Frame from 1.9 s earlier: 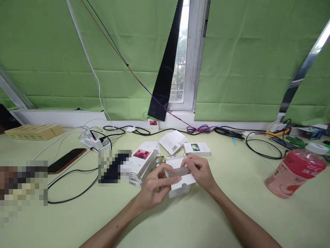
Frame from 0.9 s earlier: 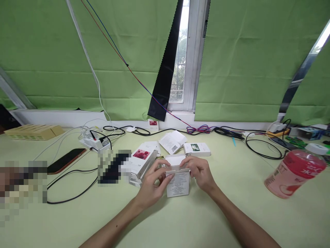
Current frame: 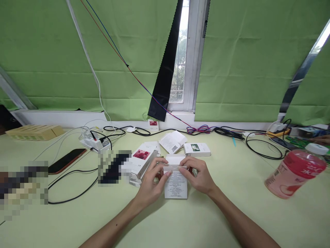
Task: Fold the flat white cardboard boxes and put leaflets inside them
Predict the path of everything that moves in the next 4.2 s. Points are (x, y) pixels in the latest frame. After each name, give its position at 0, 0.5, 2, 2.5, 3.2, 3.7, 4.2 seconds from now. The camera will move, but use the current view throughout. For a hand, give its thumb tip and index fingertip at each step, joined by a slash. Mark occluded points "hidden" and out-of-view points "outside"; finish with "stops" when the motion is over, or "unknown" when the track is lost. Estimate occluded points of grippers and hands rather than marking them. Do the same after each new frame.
white box with yellow flower picture: (176, 181) (176, 181) (181, 168) (182, 166) (175, 164) (176, 163) (177, 161)
left hand: (168, 171)/(168, 176) (168, 170)/(167, 174) (172, 186)/(173, 188) (169, 174)/(166, 171) (172, 174)/(170, 166) (165, 174)/(166, 166) (161, 172)/(166, 164)
right hand: (180, 168)/(186, 176) (180, 166)/(188, 175) (189, 154)/(195, 166) (194, 151)/(198, 163) (195, 153)/(189, 155) (199, 151)/(190, 152) (197, 151)/(192, 150)

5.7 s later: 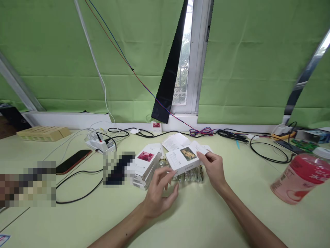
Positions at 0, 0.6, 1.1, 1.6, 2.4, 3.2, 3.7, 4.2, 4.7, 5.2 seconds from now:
white box with yellow flower picture: (185, 158) (162, 150) (143, 155) stops
white box with green and white flower picture: (175, 141) (175, 141) (175, 141) (175, 141) (175, 143) (176, 141) (181, 148) (182, 145) (163, 153) (169, 162)
left hand: (174, 183)/(177, 172) (182, 199)/(188, 200) (181, 196)/(186, 198) (182, 198)/(187, 201) (196, 210)/(196, 215) (194, 202)/(199, 205) (183, 181)/(187, 180) (178, 175)/(182, 172) (176, 176)/(179, 170) (180, 176)/(181, 184)
right hand: (197, 151)/(200, 162) (174, 138)/(177, 149) (154, 142)/(162, 152) (174, 143)/(173, 147) (177, 144)/(178, 143) (182, 137)/(183, 135) (196, 149)/(196, 145) (196, 164)/(194, 159) (183, 181)/(181, 176) (187, 192)/(179, 188)

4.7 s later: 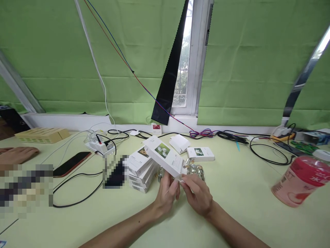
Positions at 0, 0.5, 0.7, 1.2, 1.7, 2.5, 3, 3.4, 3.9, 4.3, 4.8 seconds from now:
white box with green and white flower picture: (165, 156) (171, 165) (175, 165) (178, 164) (187, 169) (190, 165) (190, 166) (190, 165) (191, 164) (195, 163) (195, 164)
left hand: (177, 179)/(180, 172) (181, 179)/(182, 186) (184, 179)/(184, 188) (183, 176)/(185, 182) (187, 177)/(185, 171) (179, 168)/(175, 155) (184, 180)/(184, 161) (184, 182)/(184, 160) (183, 181)/(187, 160) (187, 182)/(182, 161) (188, 181)/(184, 187)
right hand: (184, 184)/(182, 179) (188, 195)/(180, 191) (191, 195)/(184, 193) (200, 184)/(199, 179) (204, 179)/(202, 165) (200, 184)/(194, 168) (202, 180)/(196, 164) (198, 185)/(195, 166) (198, 183)/(195, 166) (203, 177)/(198, 163) (205, 174)/(200, 161)

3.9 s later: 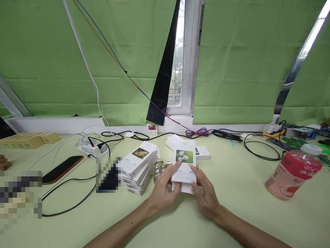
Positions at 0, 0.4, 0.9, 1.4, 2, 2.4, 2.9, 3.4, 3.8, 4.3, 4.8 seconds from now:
left hand: (179, 182)/(182, 161) (182, 182)/(177, 162) (183, 182)/(179, 188) (183, 183)/(182, 187) (182, 185)/(180, 190) (184, 185)/(180, 189) (185, 186)/(183, 180) (186, 189)/(185, 177) (185, 192)/(185, 177) (182, 191)/(186, 179) (181, 187)/(183, 178)
right hand: (194, 183)/(190, 166) (198, 177)/(193, 162) (200, 174)/(195, 161) (200, 174)/(195, 161) (201, 174)/(196, 161) (201, 175)/(197, 162) (202, 175)/(198, 161) (203, 173)/(197, 161) (202, 174)/(196, 161) (203, 175)/(196, 161) (201, 178)/(195, 161)

